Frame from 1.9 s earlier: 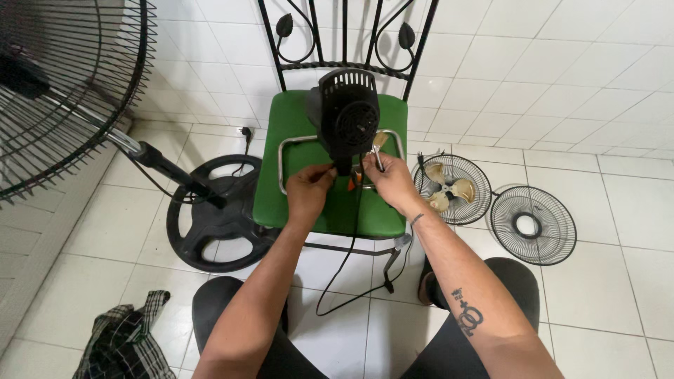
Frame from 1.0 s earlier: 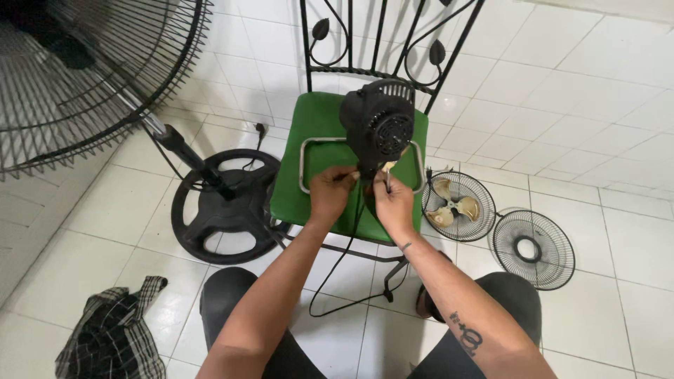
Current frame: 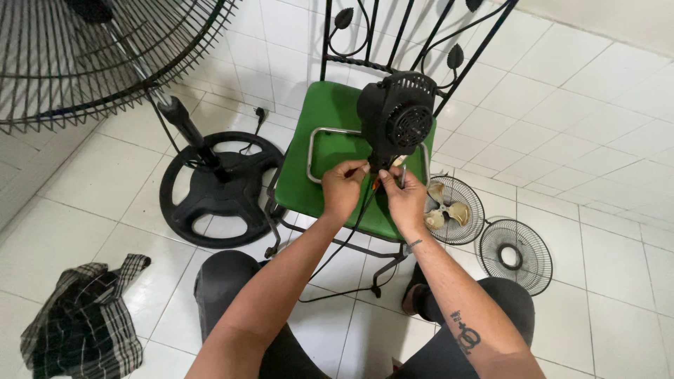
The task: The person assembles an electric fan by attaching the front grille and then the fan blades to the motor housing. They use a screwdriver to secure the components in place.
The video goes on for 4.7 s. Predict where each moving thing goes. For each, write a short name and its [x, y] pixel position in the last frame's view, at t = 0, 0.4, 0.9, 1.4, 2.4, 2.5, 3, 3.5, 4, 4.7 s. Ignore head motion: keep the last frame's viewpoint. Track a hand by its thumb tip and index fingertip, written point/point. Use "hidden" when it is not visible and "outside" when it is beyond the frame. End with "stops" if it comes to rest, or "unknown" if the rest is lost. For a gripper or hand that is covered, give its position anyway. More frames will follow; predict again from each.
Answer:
left hand: [365, 168]/[364, 164] [364, 170]/[365, 164] [366, 169]/[363, 165] [366, 168]/[364, 157] [365, 168]/[362, 153] [365, 167]/[364, 156] [365, 168]/[358, 148] [357, 168]/[343, 142] [354, 159]/[338, 136] [357, 166]/[348, 148]
right hand: [384, 173]/[385, 173] [382, 173]/[384, 173] [383, 173]/[385, 173] [383, 173]/[384, 174] [383, 172]/[383, 173] [383, 172]/[384, 173] [384, 173]/[383, 172] [383, 173]/[385, 172] [384, 176]/[385, 175] [409, 181]/[411, 164]

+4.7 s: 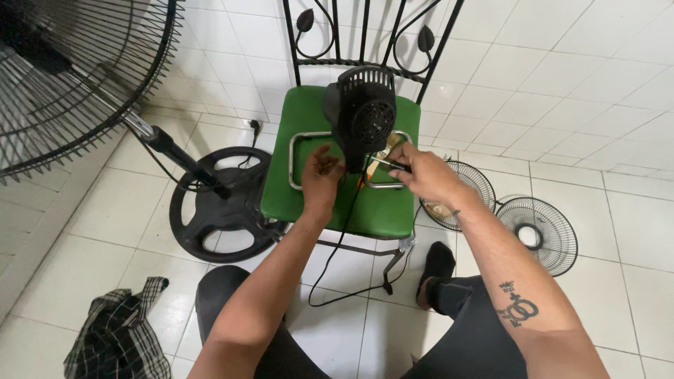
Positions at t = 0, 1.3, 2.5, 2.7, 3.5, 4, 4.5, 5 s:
left hand: [341, 165]/[330, 147] [344, 164]/[343, 163] [345, 169]/[336, 148] [347, 171]/[336, 149] [345, 172]/[338, 156] [345, 169]/[346, 166] stops

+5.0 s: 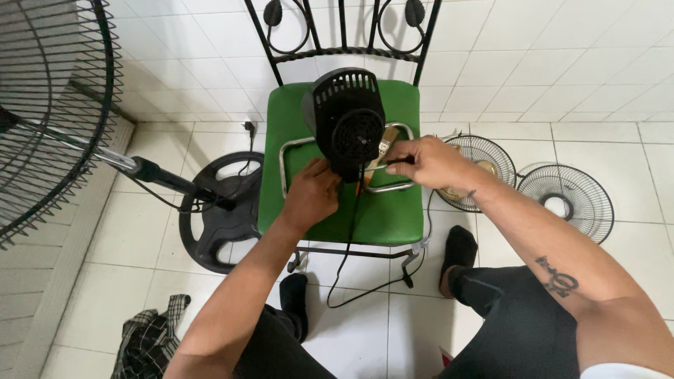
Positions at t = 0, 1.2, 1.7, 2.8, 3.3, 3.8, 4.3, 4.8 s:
black fan motor on metal stand: [348, 122] [348, 122] [341, 114] [327, 125] [341, 120] [341, 132] [343, 134] [308, 117]
black-handled screwdriver: [392, 163] [375, 143] hidden [413, 163] [435, 156] [446, 136] [443, 132] [430, 134]
wooden paintbrush with orange tip: [380, 152] [380, 152] [375, 170] [389, 177] [399, 164] [412, 134] [415, 132] [418, 131]
left hand: [332, 181]/[337, 180] [338, 185]/[325, 159] [352, 188]/[331, 154] [369, 162]/[289, 118] [344, 151]/[338, 123] [361, 171]/[270, 114] [374, 160]/[297, 122] [322, 151]/[283, 123]
right hand: [389, 171]/[386, 163] [362, 153]/[378, 141] [366, 149]/[372, 131] [412, 183]/[401, 177] [422, 173]/[413, 166] [424, 153]/[418, 147] [426, 150]/[421, 145] [404, 162]/[410, 155]

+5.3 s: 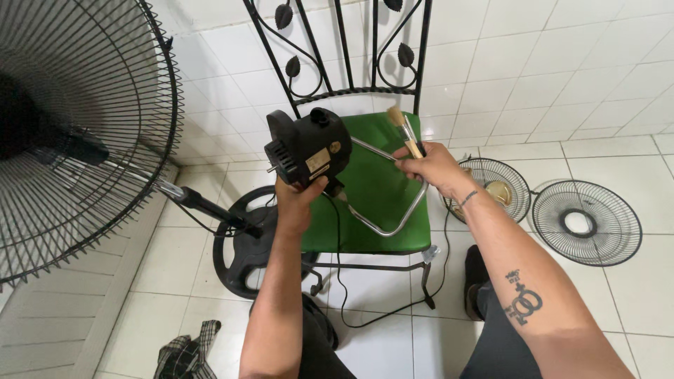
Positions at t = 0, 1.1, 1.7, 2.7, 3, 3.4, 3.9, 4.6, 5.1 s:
black fan motor on metal stand: [310, 151] [330, 146] [346, 135] [345, 151] [348, 156] [345, 156] [347, 153] [350, 147] [356, 137]
black-handled screwdriver: [415, 140] [404, 147] [413, 158] [338, 115] [329, 115] [319, 113] [334, 110] [399, 139] [395, 146]
wooden paintbrush with orange tip: [408, 138] [394, 148] [404, 157] [330, 119] [315, 122] [307, 123] [322, 111] [385, 135] [389, 138]
left hand: [325, 180]/[310, 156] [347, 180]/[320, 148] [360, 188]/[309, 140] [372, 192]/[365, 178] [372, 191]/[365, 185] [370, 191]/[364, 186] [371, 193]/[364, 185] [338, 183]/[317, 150] [312, 158]/[324, 139]
right hand: [399, 165]/[397, 159] [392, 166]/[393, 164] [399, 173]/[419, 172] [334, 150]/[334, 116] [321, 146]/[342, 116] [311, 148]/[343, 112] [324, 142]/[340, 119] [390, 152]/[388, 154] [381, 153]/[379, 157]

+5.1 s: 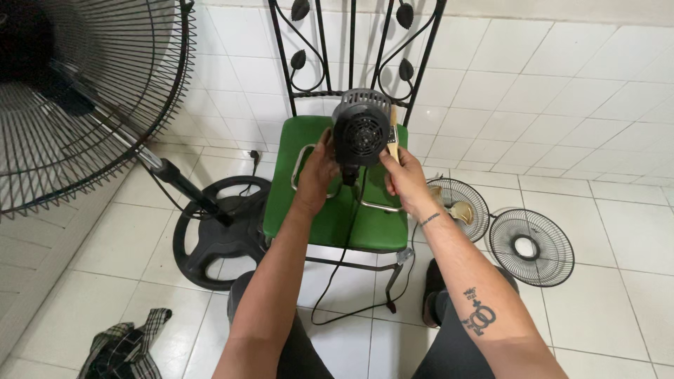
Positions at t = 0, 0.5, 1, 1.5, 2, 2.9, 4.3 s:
black fan motor on metal stand: [361, 133] [351, 133] [347, 140] stops
black-handled screwdriver: [397, 147] [382, 145] [401, 144] [413, 184] [416, 163] [378, 161] [373, 133]
wooden paintbrush with orange tip: [393, 139] [380, 155] [387, 143] [385, 194] [395, 166] [365, 178] hidden
left hand: [319, 145]/[329, 130] [323, 164]/[334, 163] [308, 163]/[303, 147] [311, 165]/[308, 148] [315, 166]/[313, 150] [316, 165]/[315, 150] [329, 171]/[340, 155]
right hand: [383, 152]/[380, 155] [375, 151]/[367, 148] [395, 149]/[389, 152] [403, 189]/[402, 188] [401, 176]/[398, 176] [372, 164]/[366, 157] [341, 150]/[359, 117]

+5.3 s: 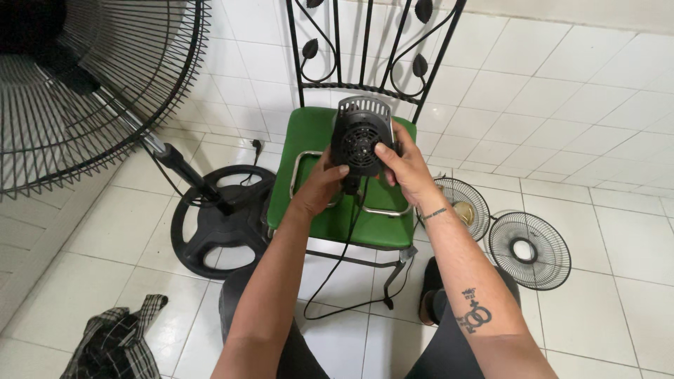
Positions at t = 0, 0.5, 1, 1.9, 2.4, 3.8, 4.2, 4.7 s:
black-handled screwdriver: [394, 137] [374, 104] [377, 102] [392, 129] [394, 155] [390, 126] [393, 119] [401, 141]
left hand: [345, 170]/[346, 139] [366, 194]/[362, 159] [369, 181]/[366, 175] [372, 188]/[363, 188] [371, 190]/[368, 183] [370, 186]/[371, 180] [374, 191]/[365, 181] [330, 157]/[315, 126]
right hand: [378, 145]/[383, 122] [367, 138]/[370, 97] [350, 134]/[363, 111] [376, 136]/[373, 112] [378, 137]/[368, 116] [367, 140]/[371, 113] [385, 128]/[386, 109] [408, 148]/[400, 140]

